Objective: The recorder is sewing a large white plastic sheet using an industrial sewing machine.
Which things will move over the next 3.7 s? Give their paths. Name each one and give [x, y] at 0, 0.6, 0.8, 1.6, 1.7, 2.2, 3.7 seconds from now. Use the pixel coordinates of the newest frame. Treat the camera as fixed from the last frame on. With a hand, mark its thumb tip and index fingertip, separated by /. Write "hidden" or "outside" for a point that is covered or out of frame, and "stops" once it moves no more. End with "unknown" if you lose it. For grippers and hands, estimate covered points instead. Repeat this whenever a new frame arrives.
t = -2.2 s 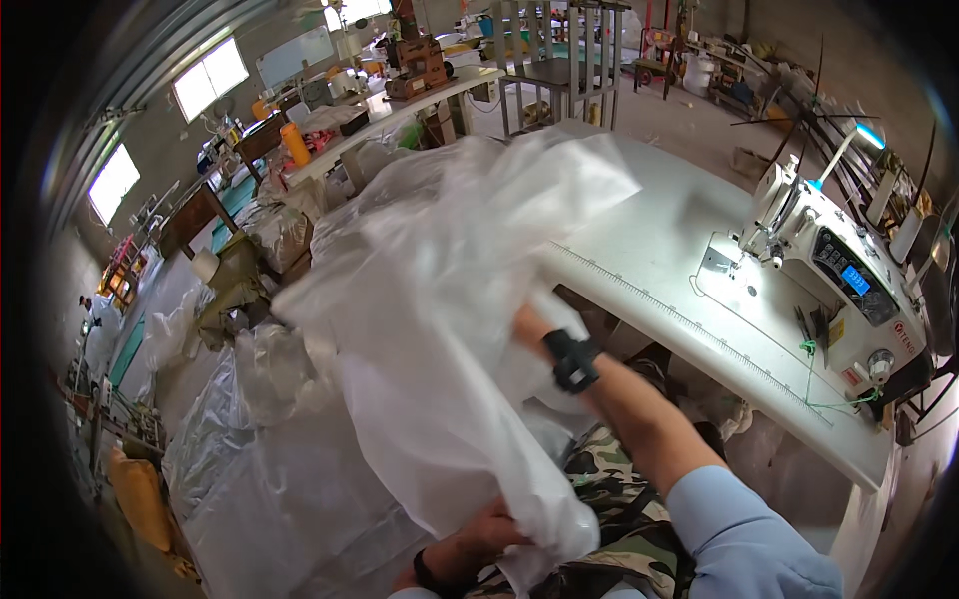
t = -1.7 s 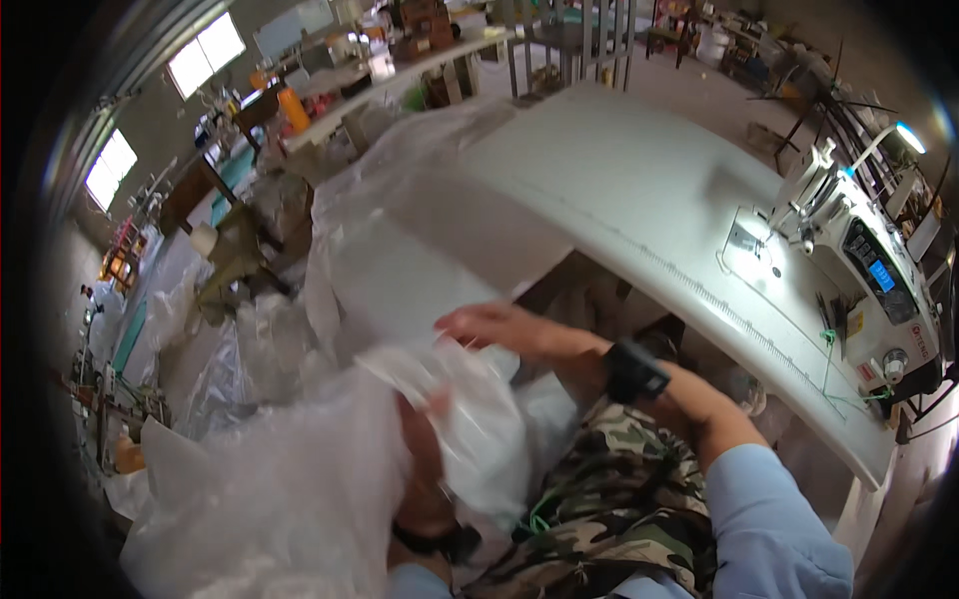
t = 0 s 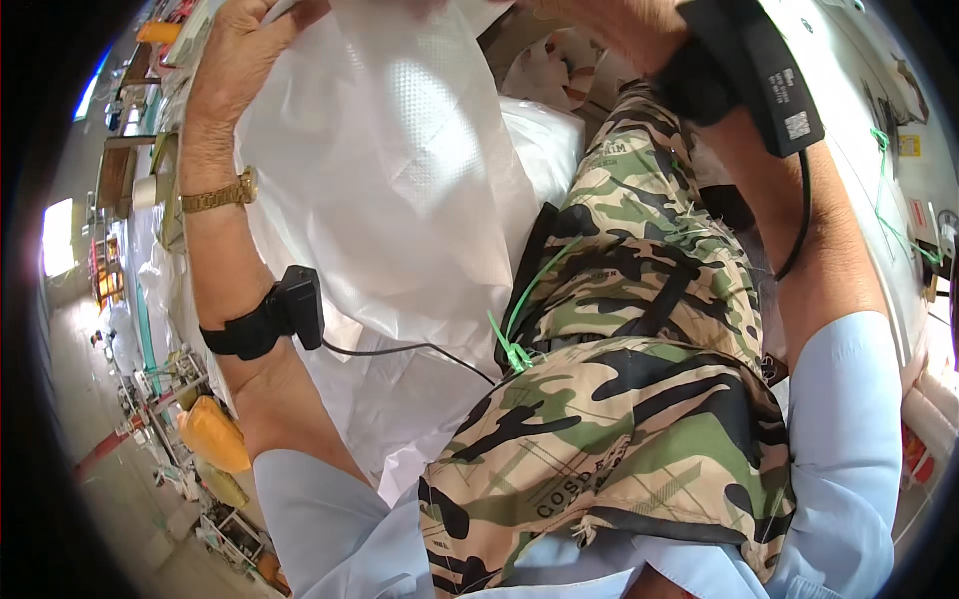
white woven plastic sheet: [382, 165] [362, 142] [403, 133] [670, 137] [670, 131] [732, 196] [801, 248]
right hand: [304, 39]/[332, 34] [505, 213]/[515, 223] [556, 149]/[568, 164] [731, 222]/[724, 204] [722, 211]/[724, 178] [765, 233]/[764, 212] [817, 384]/[831, 395]

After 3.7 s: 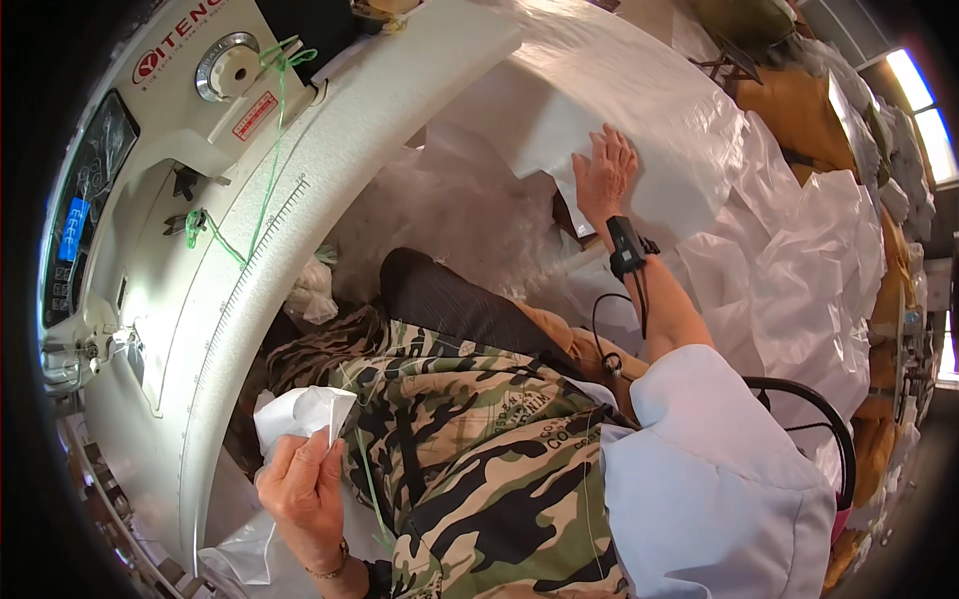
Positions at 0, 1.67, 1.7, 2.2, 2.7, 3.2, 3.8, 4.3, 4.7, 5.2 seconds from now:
white woven plastic sheet: [297, 422] [298, 419] [297, 418] [296, 418] [292, 422] [291, 484] [269, 545] hidden hidden hidden
large white plastic sheet: [629, 127] [629, 127] [629, 127] [610, 121] [602, 120] [544, 193] [493, 267] [311, 545] [221, 537] [202, 540]
left hand: [335, 445]/[321, 434] [333, 435]/[322, 428] [334, 435]/[323, 428] [334, 433]/[321, 426] [330, 438]/[314, 438] [386, 430]/[362, 373] [360, 508]/[345, 483] outside [161, 558]/[155, 546] unknown
right hand: [571, 160]/[587, 135] [565, 148]/[571, 136] [566, 148]/[572, 136] [574, 132]/[580, 135] [599, 76]/[609, 85] [438, 363]/[464, 363] [464, 331]/[448, 269] [347, 574]/[317, 565] [292, 456]/[282, 452] [292, 454]/[272, 447]

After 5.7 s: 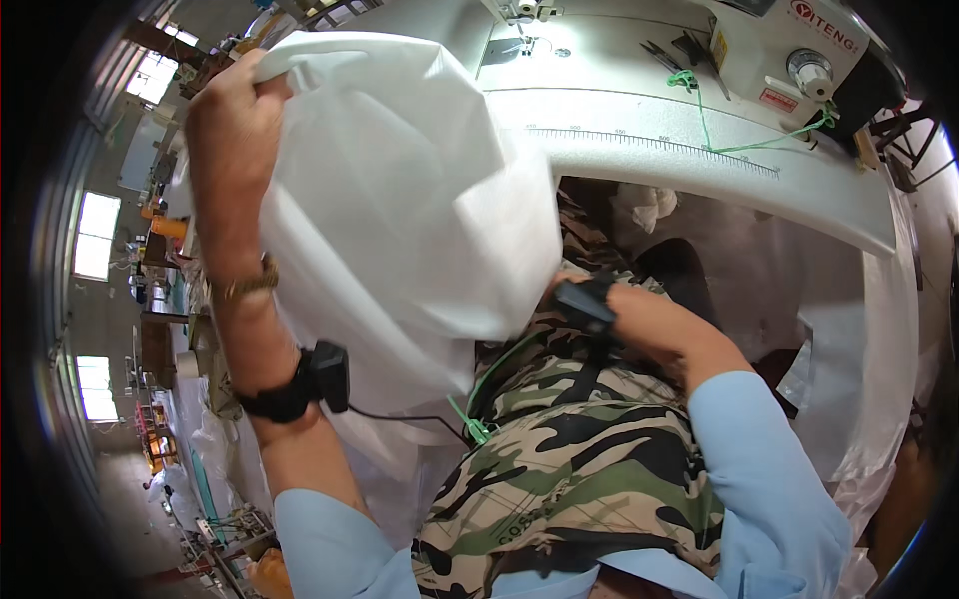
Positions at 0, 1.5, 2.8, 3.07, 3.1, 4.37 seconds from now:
white woven plastic sheet: hidden hidden hidden [290, 486] [289, 487] [378, 290]
large white plastic sheet: [405, 202] [417, 162] [424, 176] [403, 203] stops
left hand: [277, 66]/[272, 68] [293, 174]/[275, 179] unknown
right hand: [485, 274]/[474, 251] [588, 72]/[601, 70] [474, 224]/[459, 219] [393, 283]/[404, 262] [367, 291]/[370, 271] [420, 197]/[431, 191]

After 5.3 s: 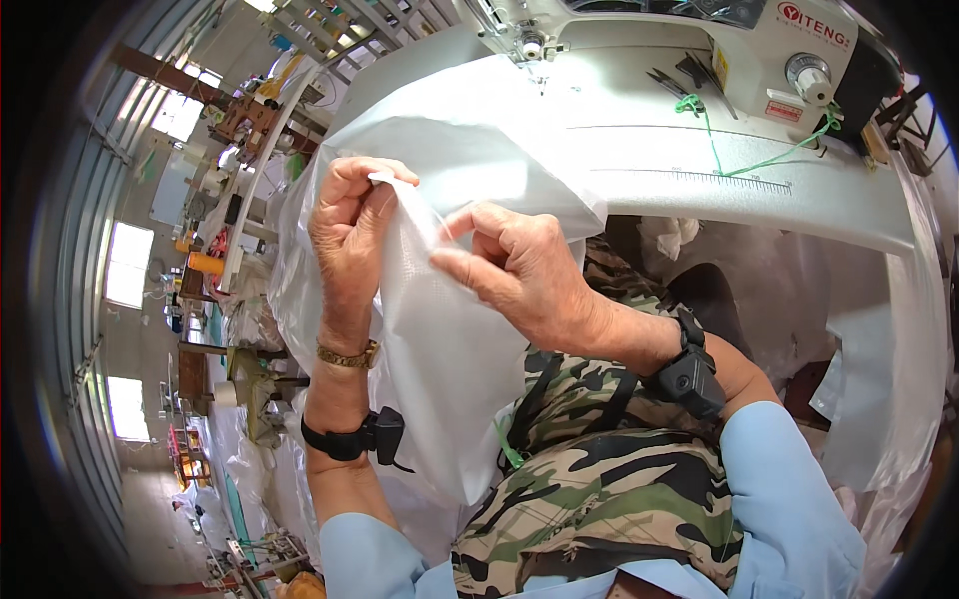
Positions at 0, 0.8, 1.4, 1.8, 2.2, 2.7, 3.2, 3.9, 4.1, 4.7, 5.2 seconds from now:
white woven plastic sheet: [442, 344] [452, 313] [477, 327] [478, 326] [485, 316] [478, 304] [460, 318] [477, 332] [483, 317] [490, 291] [487, 249]
large white plastic sheet: [450, 142] [372, 122] [313, 237] [311, 234] [312, 227] [292, 241] [264, 294] [304, 271] [307, 253] [328, 237] [317, 223]
left hand: [390, 182]/[385, 169] [440, 160]/[438, 159] [532, 160]/[524, 147] [515, 154]/[510, 148] [534, 156]/[525, 155] [456, 229]/[432, 220] [385, 242]/[387, 200] [505, 163]/[492, 179] [508, 148]/[507, 160] [547, 122]/[555, 138] [534, 47]/[508, 55]
right hand: [449, 260]/[447, 242] [530, 154]/[536, 97] [545, 141]/[525, 144] [549, 171]/[537, 173] [536, 161]/[555, 184] [582, 130]/[597, 144] [588, 124]/[600, 127] [523, 158]/[527, 156] [531, 177]/[535, 200] [565, 192]/[553, 133] [577, 160]/[579, 123]

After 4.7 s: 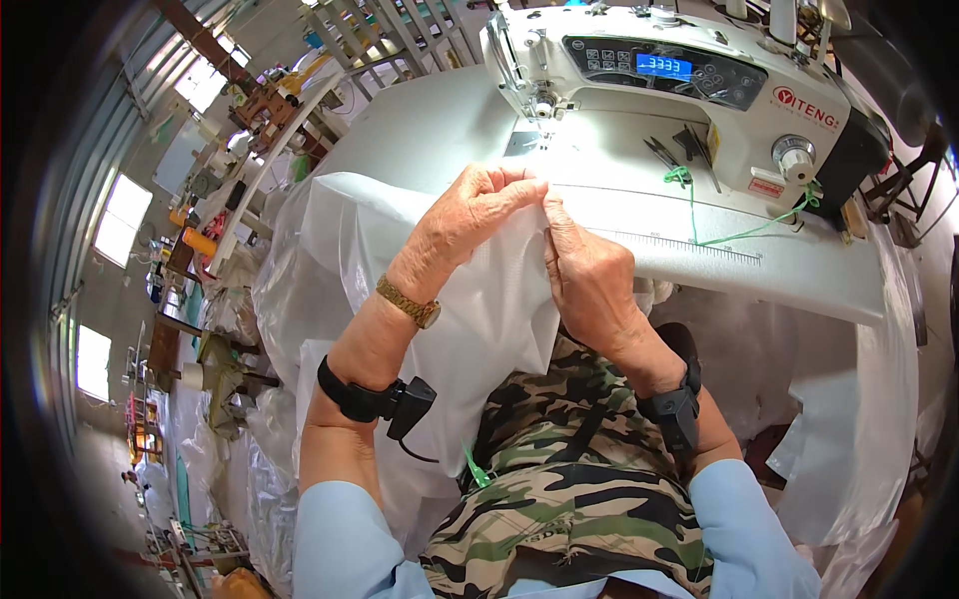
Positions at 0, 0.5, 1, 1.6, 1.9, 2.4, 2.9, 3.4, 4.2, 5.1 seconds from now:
white woven plastic sheet: [472, 322] [476, 284] [492, 264] [496, 283] [506, 280] [503, 293] [491, 306] [490, 281] [486, 278] [491, 295]
large white plastic sheet: [337, 247] [331, 233] [354, 227] [355, 233] [360, 230] [370, 237] [363, 243] [369, 224] [380, 207] [372, 218]
left hand: [546, 180]/[551, 195] [546, 112]/[523, 115] [549, 135]/[542, 139] [549, 141]/[550, 156] [552, 160]/[544, 162] [545, 156]/[535, 156] [549, 210]/[543, 171] [544, 198]/[540, 166] [544, 175]/[539, 161] [547, 183]/[543, 169]
right hand: [551, 243]/[549, 190] [566, 218]/[574, 184] [554, 166]/[553, 188] [567, 193]/[566, 150] [564, 181]/[564, 167] [557, 178]/[553, 173] [548, 181]/[555, 174] [543, 175]/[551, 169] [559, 146]/[562, 145] [562, 120]/[568, 117]

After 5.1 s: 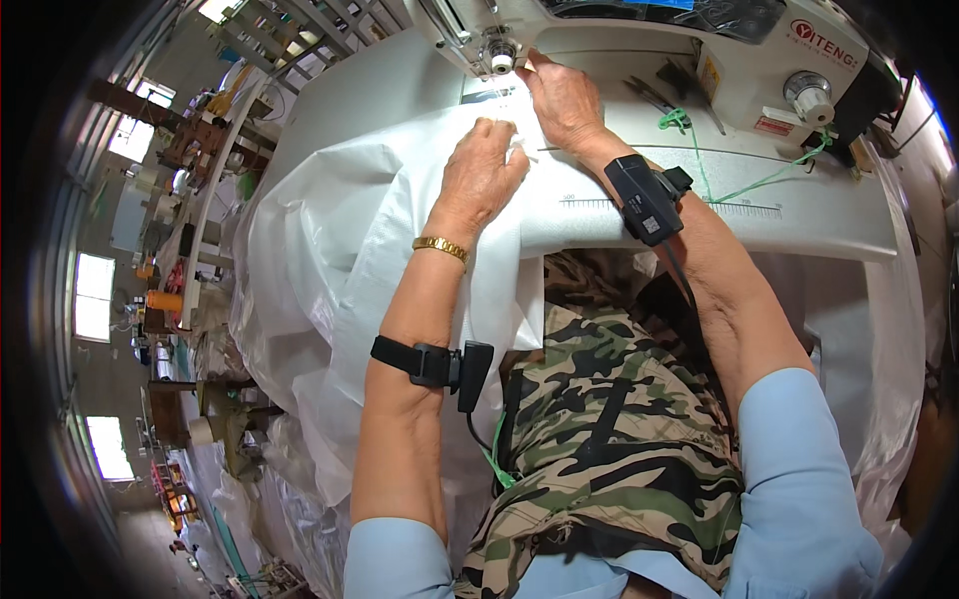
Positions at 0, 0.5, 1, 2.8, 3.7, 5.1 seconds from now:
white woven plastic sheet: [479, 292] [479, 276] [470, 299] [389, 331] [400, 350] [419, 379]
large white plastic sheet: [322, 240] [321, 224] [312, 262] [278, 233] [267, 305] [255, 372]
left hand: [517, 149]/[508, 132] [510, 149]/[505, 127] [514, 178]/[489, 140] [221, 373]/[214, 355] [347, 410]/[352, 423] [344, 420]/[355, 416]
right hand: [521, 71]/[527, 66] [517, 77]/[527, 67] [529, 122]/[528, 103] [489, 403]/[478, 402] [537, 436]/[521, 431] [413, 449]/[410, 451]

